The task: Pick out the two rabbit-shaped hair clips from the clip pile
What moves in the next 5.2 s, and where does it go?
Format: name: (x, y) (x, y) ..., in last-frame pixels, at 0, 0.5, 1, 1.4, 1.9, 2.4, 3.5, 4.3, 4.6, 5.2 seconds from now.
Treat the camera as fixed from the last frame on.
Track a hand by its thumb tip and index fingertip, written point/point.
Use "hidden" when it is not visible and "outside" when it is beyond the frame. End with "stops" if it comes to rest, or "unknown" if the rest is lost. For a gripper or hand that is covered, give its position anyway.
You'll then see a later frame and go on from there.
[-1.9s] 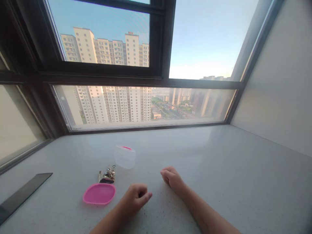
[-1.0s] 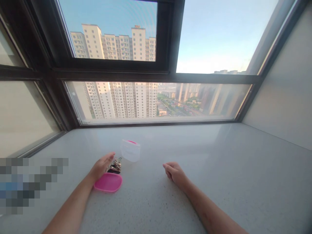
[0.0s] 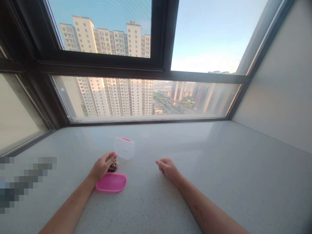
pink oval lid: (111, 183) (111, 182) (114, 183) (114, 186) (117, 187) (117, 188) (127, 194) (128, 194) (129, 195) (135, 200)
pile of hair clips: (114, 166) (113, 165) (116, 168) (119, 169) (123, 169) (125, 170) (135, 175) (137, 175) (137, 175) (142, 178)
left hand: (117, 156)/(116, 154) (115, 156)/(114, 155) (120, 160)/(120, 158) (121, 161)/(126, 161) unknown

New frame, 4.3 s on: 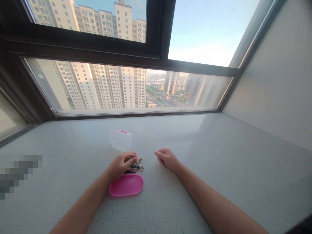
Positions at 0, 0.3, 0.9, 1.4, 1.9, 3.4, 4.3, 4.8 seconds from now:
pink oval lid: (127, 185) (128, 186) (134, 190) stops
clear plastic container: (121, 140) (121, 140) (121, 140) (121, 140) (125, 141) (133, 143) stops
left hand: (137, 159)/(139, 159) (139, 157)/(144, 159) (143, 157)/(144, 161) (105, 145)/(107, 146) (123, 140)/(118, 134) (113, 139)/(113, 136) (126, 161)/(120, 170) (136, 166)/(139, 162)
right hand: (155, 152)/(161, 161) (155, 152)/(161, 161) (156, 151)/(161, 160) (156, 151)/(161, 160) (160, 149)/(161, 153) (170, 127)/(170, 128) (153, 154)/(152, 156) (144, 161)/(140, 161)

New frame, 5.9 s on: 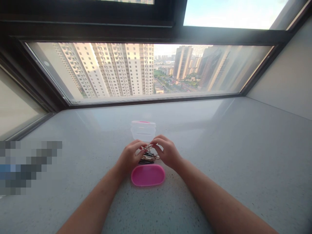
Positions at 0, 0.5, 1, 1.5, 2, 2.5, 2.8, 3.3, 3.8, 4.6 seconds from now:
rabbit-shaped wire hair clip: (146, 147) (147, 145) (144, 146) (140, 143) (140, 141) (140, 142) (140, 143) (140, 142) (142, 141) (140, 139)
rabbit-shaped wire hair clip: (152, 147) (152, 146) (158, 155) (156, 146) (154, 143) (153, 142) (152, 141) (153, 143) (154, 140) (156, 143)
left hand: (146, 150)/(150, 147) (146, 149)/(149, 143) (144, 148)/(147, 145) (139, 149)/(144, 142) (143, 147)/(140, 132) (142, 142)/(138, 136) (142, 143)/(140, 138) (143, 143)/(141, 135) (147, 147)/(146, 145) (144, 144)/(143, 141)
right hand: (154, 145)/(150, 145) (155, 145)/(151, 144) (157, 161)/(157, 156) (157, 150)/(159, 149) (155, 146)/(156, 145) (155, 144)/(155, 144) (154, 144)/(154, 143) (156, 142)/(156, 136) (154, 141)/(154, 143) (153, 146)/(149, 149)

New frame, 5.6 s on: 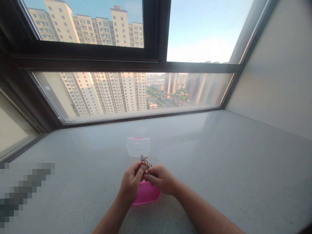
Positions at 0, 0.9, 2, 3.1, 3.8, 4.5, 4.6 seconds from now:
rabbit-shaped wire hair clip: (143, 161) (135, 156) (144, 161) (137, 156) (138, 157) stops
rabbit-shaped wire hair clip: (148, 169) (151, 156) (150, 158) (151, 155) (149, 156) stops
left hand: (146, 167)/(148, 169) (138, 160)/(140, 159) (146, 169)/(149, 173) (140, 163)/(141, 169) (140, 164)/(141, 170) stops
right hand: (144, 178)/(146, 184) (148, 162)/(146, 167) (148, 164)/(146, 170) (150, 162)/(147, 168) (148, 163)/(148, 170) stops

